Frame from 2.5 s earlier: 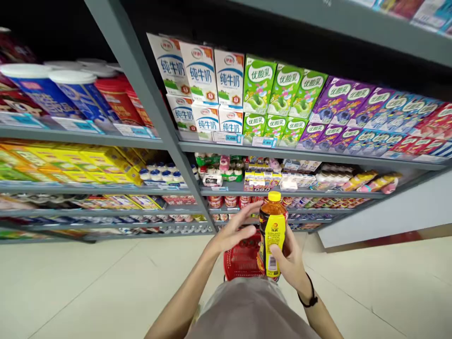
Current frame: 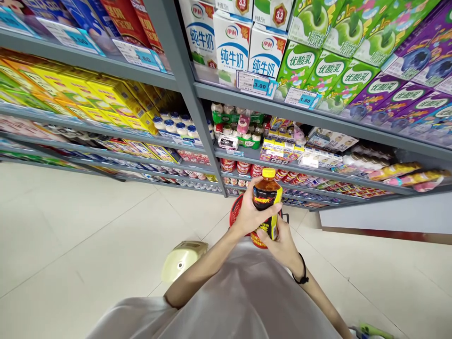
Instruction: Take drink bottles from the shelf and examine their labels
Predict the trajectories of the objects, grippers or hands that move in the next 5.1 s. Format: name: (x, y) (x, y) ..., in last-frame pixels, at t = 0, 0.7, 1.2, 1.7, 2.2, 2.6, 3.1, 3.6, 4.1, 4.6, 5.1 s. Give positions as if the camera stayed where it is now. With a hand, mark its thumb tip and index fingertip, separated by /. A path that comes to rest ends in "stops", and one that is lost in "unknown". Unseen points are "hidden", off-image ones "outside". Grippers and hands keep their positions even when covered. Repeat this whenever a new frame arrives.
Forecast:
Hi-Tiger drink bottle with yellow cap: (266, 208) (260, 207) (253, 204) (259, 210) (264, 221) (258, 219) (254, 211) (255, 205) (256, 205) (254, 208) (253, 210)
left hand: (282, 205)/(265, 182) (274, 204)/(258, 180) (264, 196)/(248, 176) (273, 231)/(260, 196) (273, 240)/(264, 207) (268, 238)/(259, 201) (267, 220)/(254, 187) (245, 183)/(253, 180) (231, 176)/(248, 176) (233, 177)/(247, 178) (234, 179)/(247, 179)
right hand: (257, 230)/(259, 218) (252, 236)/(257, 216) (258, 242)/(258, 220) (261, 241)/(259, 226) (264, 241)/(257, 221) (263, 242)/(260, 215) (257, 245)/(259, 216) (262, 241)/(258, 226) (281, 219)/(253, 236) (281, 223)/(252, 242) (280, 225)/(250, 243)

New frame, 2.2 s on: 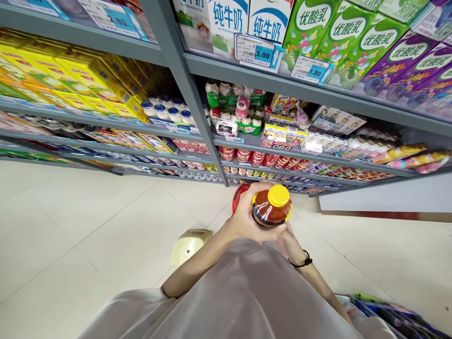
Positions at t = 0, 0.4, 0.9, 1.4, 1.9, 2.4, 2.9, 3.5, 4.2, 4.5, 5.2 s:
Hi-Tiger drink bottle with yellow cap: (271, 208) (266, 206) (261, 198) (261, 192) (262, 192) (260, 195) (259, 197) (258, 197) (253, 201) (250, 200) (254, 211)
left hand: (282, 226)/(273, 193) (279, 225)/(268, 188) (277, 207)/(260, 173) (250, 170)/(257, 166) (235, 163)/(252, 162) (236, 164)/(251, 164) (237, 166)/(251, 166) (238, 167)/(251, 167) (232, 170)/(251, 168) (219, 161)/(250, 169) (248, 197)/(248, 201)
right hand: (273, 227)/(263, 208) (271, 229)/(265, 202) (265, 231)/(264, 203) (270, 228)/(263, 213) (287, 205)/(259, 223) (287, 209)/(259, 229) (286, 211)/(257, 230) (285, 212)/(256, 231) (276, 233)/(266, 214) (261, 234)/(266, 205) (265, 226)/(265, 209)

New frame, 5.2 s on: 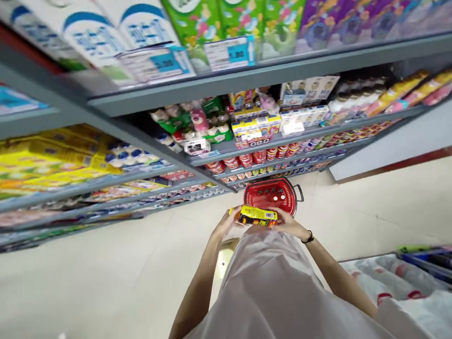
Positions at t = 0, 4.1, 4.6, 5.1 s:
Hi-Tiger drink bottle with yellow cap: hidden hidden (271, 193) (262, 211)

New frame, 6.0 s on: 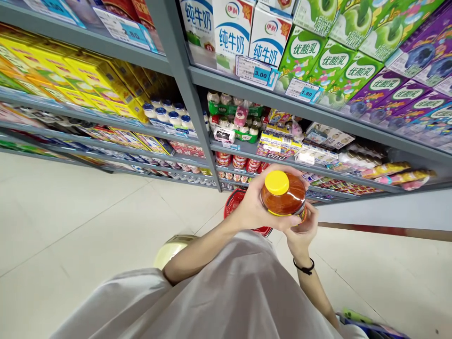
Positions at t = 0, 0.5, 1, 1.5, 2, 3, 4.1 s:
left hand: (302, 232)/(298, 177) (303, 232)/(299, 180) (304, 233)/(300, 181) (308, 234)/(302, 182) (310, 234)/(299, 181) (283, 190)/(281, 165) (261, 161)/(271, 156)
right hand: (279, 220)/(303, 203) (278, 220)/(299, 203) (277, 220)/(300, 202) (279, 221)/(299, 204) (274, 221)/(298, 205) (299, 233)/(276, 215) (282, 238)/(289, 211)

